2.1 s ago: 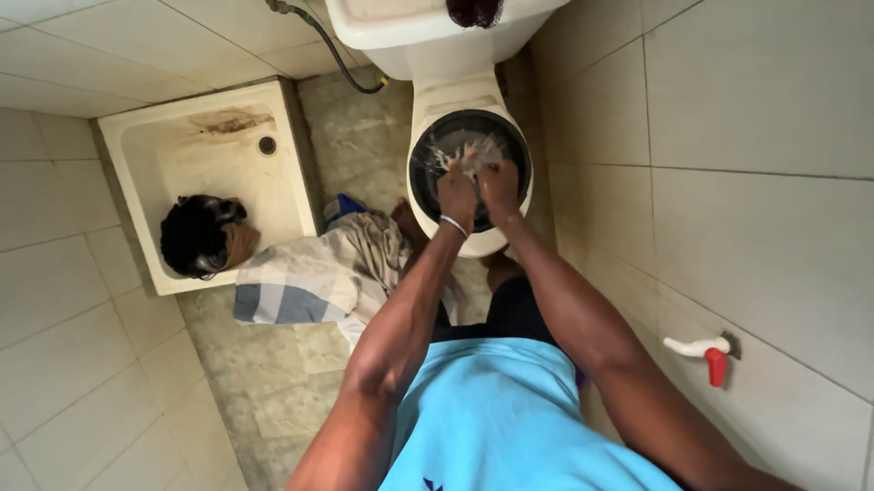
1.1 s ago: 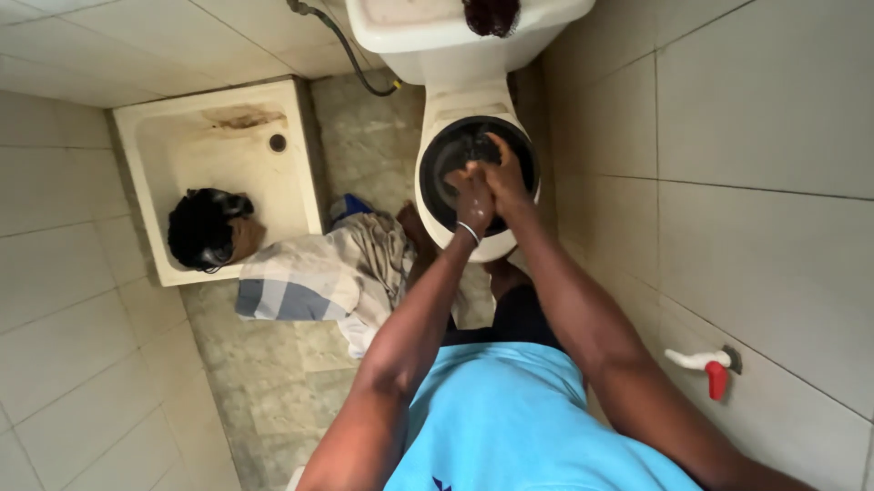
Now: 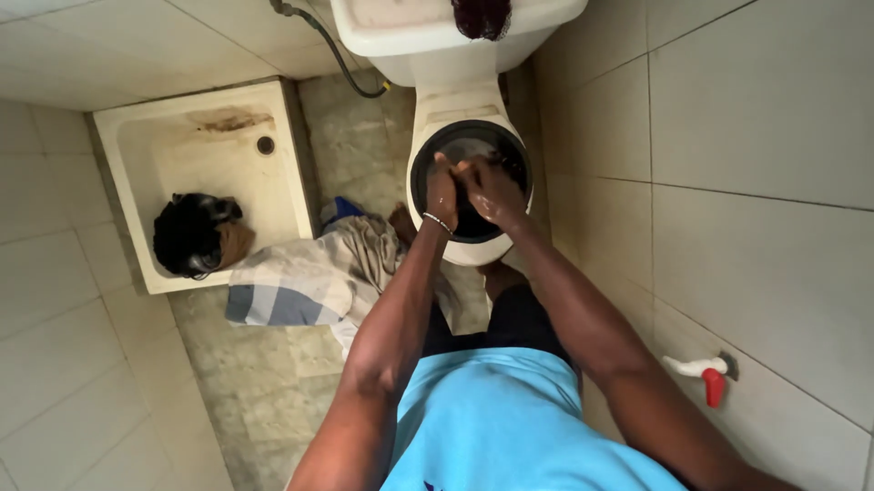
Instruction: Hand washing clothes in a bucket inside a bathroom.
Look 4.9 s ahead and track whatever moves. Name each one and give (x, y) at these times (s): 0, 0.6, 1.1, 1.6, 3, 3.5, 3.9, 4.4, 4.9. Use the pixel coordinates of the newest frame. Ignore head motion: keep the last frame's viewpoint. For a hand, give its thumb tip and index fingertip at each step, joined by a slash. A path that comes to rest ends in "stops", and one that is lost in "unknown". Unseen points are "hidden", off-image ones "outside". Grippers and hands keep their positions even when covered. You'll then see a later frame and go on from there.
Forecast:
black garment: (470, 207) (465, 201) (461, 195) (470, 192) (483, 191) (468, 188) (453, 186) (461, 168) (455, 166)
left hand: (443, 151)/(464, 165) (458, 192)/(459, 187) (455, 154)/(458, 155) (461, 153)/(456, 153) (468, 150)/(477, 165) (475, 193)/(475, 195) (467, 199)/(440, 169) (442, 159)/(433, 141) (436, 146)/(436, 126)
right hand: (465, 167)/(474, 156) (457, 161)/(466, 145) (456, 170)/(467, 165) (463, 156)/(467, 154) (489, 149)/(499, 160) (461, 178)/(465, 157) (441, 174)/(452, 160) (457, 207)/(476, 196) (488, 179)/(490, 167)

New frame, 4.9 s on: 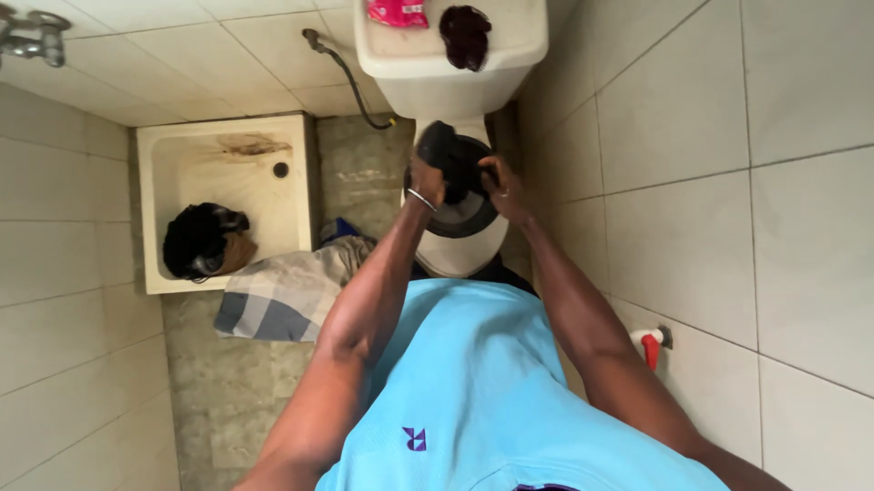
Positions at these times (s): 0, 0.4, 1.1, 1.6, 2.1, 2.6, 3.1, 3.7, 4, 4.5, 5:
black garment: (453, 158) (447, 163) (458, 181) (464, 166) (482, 166) (485, 174) (468, 185) (475, 176) (486, 164) (485, 168) (468, 154)
left hand: (439, 138)/(441, 125) (433, 136)/(444, 141) (453, 208)/(461, 161) (454, 148)/(468, 148) (484, 155)/(474, 144) (476, 131)/(498, 129) (486, 159)/(486, 156) (501, 143)/(483, 139) (440, 106)/(527, 111) (512, 159)/(504, 134) (482, 143)/(473, 137)
right hand: (480, 171)/(483, 162) (449, 205)/(460, 170) (455, 189)/(464, 154) (450, 160)/(489, 135) (483, 166)/(473, 167) (495, 165)/(459, 167) (447, 190)/(449, 178) (453, 181)/(465, 162) (490, 165)/(459, 166) (474, 183)/(462, 183) (442, 182)/(452, 171)

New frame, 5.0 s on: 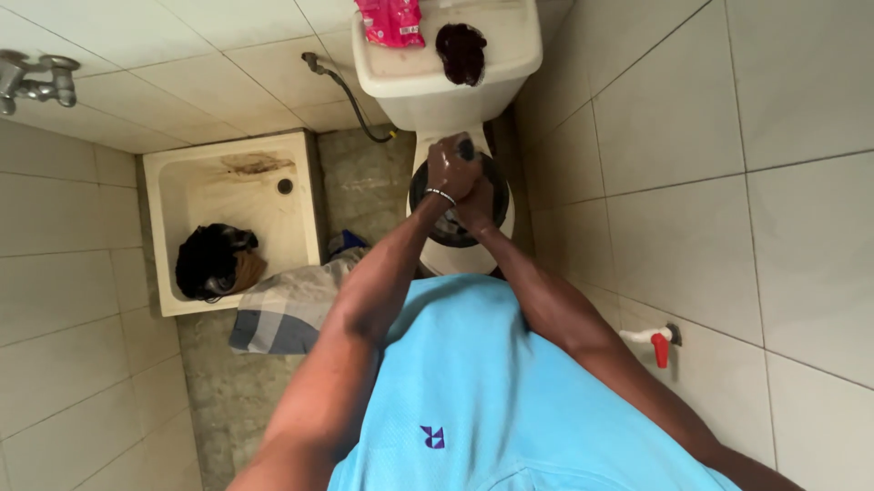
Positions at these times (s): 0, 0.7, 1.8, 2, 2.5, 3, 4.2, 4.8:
black garment: (467, 164) (461, 185) (470, 154) (460, 159) (457, 164) (479, 188) (472, 202) (470, 207)
left hand: (480, 152)/(471, 147) (476, 131)/(466, 146) (488, 165)/(477, 132) (483, 160)/(463, 143) (479, 154)/(464, 159) (449, 157)/(487, 153) (477, 145)/(474, 164) (451, 154)/(466, 182)
right hand: (443, 191)/(453, 180) (440, 196)/(451, 187) (446, 190)/(460, 164) (444, 194)/(464, 165) (445, 201)/(474, 165) (470, 211)/(457, 187) (454, 209)/(467, 203) (446, 229)/(464, 203)

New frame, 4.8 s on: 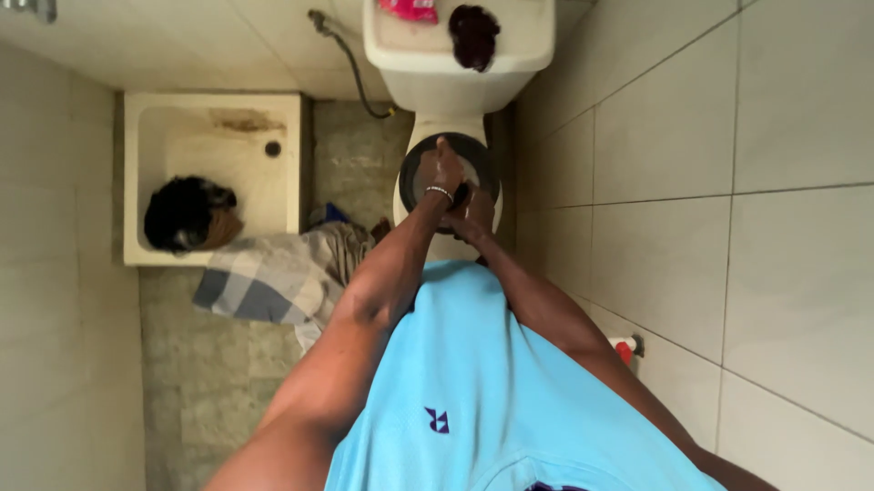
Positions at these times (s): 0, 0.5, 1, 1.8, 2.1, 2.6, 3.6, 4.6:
black garment: (459, 195) (444, 232) (396, 282) (232, 299) (162, 322) (155, 239) (104, 222) (192, 191)
left hand: (447, 137)/(457, 169) (451, 184)/(449, 181) (397, 223)/(409, 214) (316, 239)/(321, 233) (251, 265)/(259, 255) (253, 223)/(251, 228) (198, 206)/(189, 218) (240, 190)/(222, 198)
right hand: (433, 214)/(454, 190) (449, 224)/(461, 193) (416, 253)/(414, 224) (318, 238)/(319, 220) (264, 249)/(266, 231) (239, 204)/(239, 194) (189, 198)/(180, 186) (238, 184)/(220, 169)

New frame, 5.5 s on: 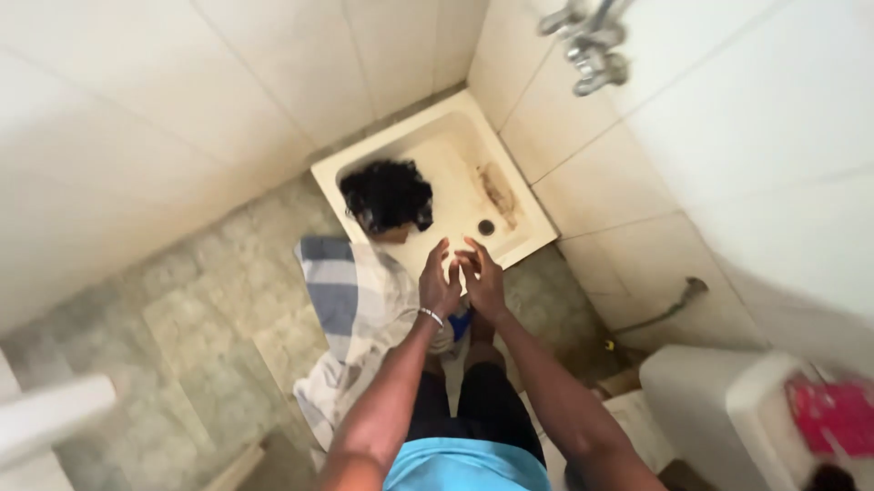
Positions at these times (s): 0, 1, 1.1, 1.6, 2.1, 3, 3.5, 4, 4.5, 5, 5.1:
blue underwear with grey patch: (460, 323) (460, 323) (460, 323) (460, 323) (460, 323) (460, 323) (448, 270) (449, 259) (451, 262) (467, 257) (467, 243)
left hand: (458, 258)/(446, 237) (466, 332)/(462, 308) (463, 339)/(461, 316) (431, 328)/(426, 312) (416, 301)/(414, 287) (472, 237)/(476, 228) (467, 244)/(468, 234) (464, 241)/(465, 232) (465, 248)/(468, 237) (465, 228)/(461, 218) (465, 221)/(466, 219)
right hand: (462, 257)/(467, 235) (541, 363)/(540, 348) (534, 369)/(534, 354) (480, 329)/(480, 318) (452, 305)/(457, 299) (452, 245)/(471, 247) (445, 252)/(447, 251) (463, 247)/(463, 246) (451, 252)/(453, 255) (481, 243)/(484, 238) (468, 254)/(470, 247)

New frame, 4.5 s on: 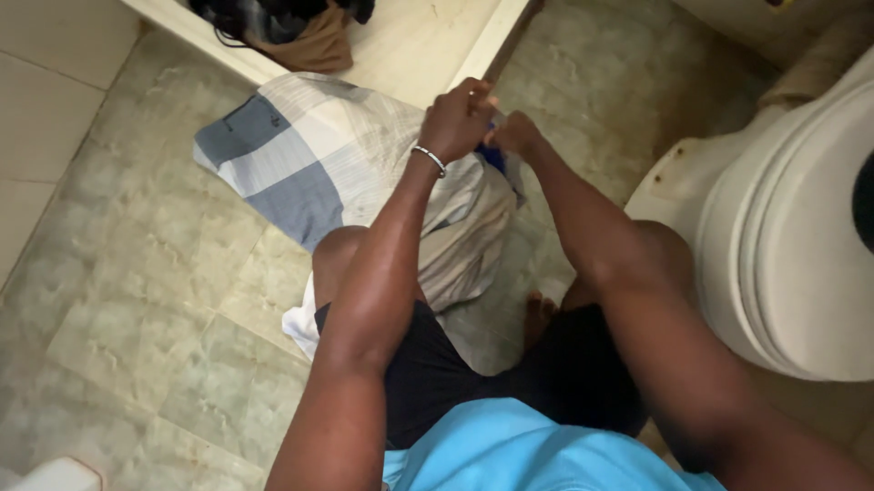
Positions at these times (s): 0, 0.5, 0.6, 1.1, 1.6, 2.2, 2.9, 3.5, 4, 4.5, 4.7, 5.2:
blue underwear with grey patch: (494, 150) (500, 86) (485, 69) (488, 107) (489, 103) (578, 203) outside outside outside outside stops
left hand: (494, 102)/(486, 87) (474, 80)/(459, 74) (465, 67)/(466, 71) (416, 52)/(498, 51) (459, 57)/(493, 59) (504, 198)/(491, 177) (773, 452)/(769, 378) outside outside (769, 183)/(774, 164) (780, 210)/(767, 204) (805, 205)/(785, 204)
right hand: (487, 141)/(492, 143) (509, 56)/(506, 44) (498, 81)/(492, 65) (505, 85)/(519, 60) (489, 71)/(508, 71) (609, 180)/(601, 168) outside outside outside (846, 251)/(830, 223) (835, 250)/(820, 227) outside

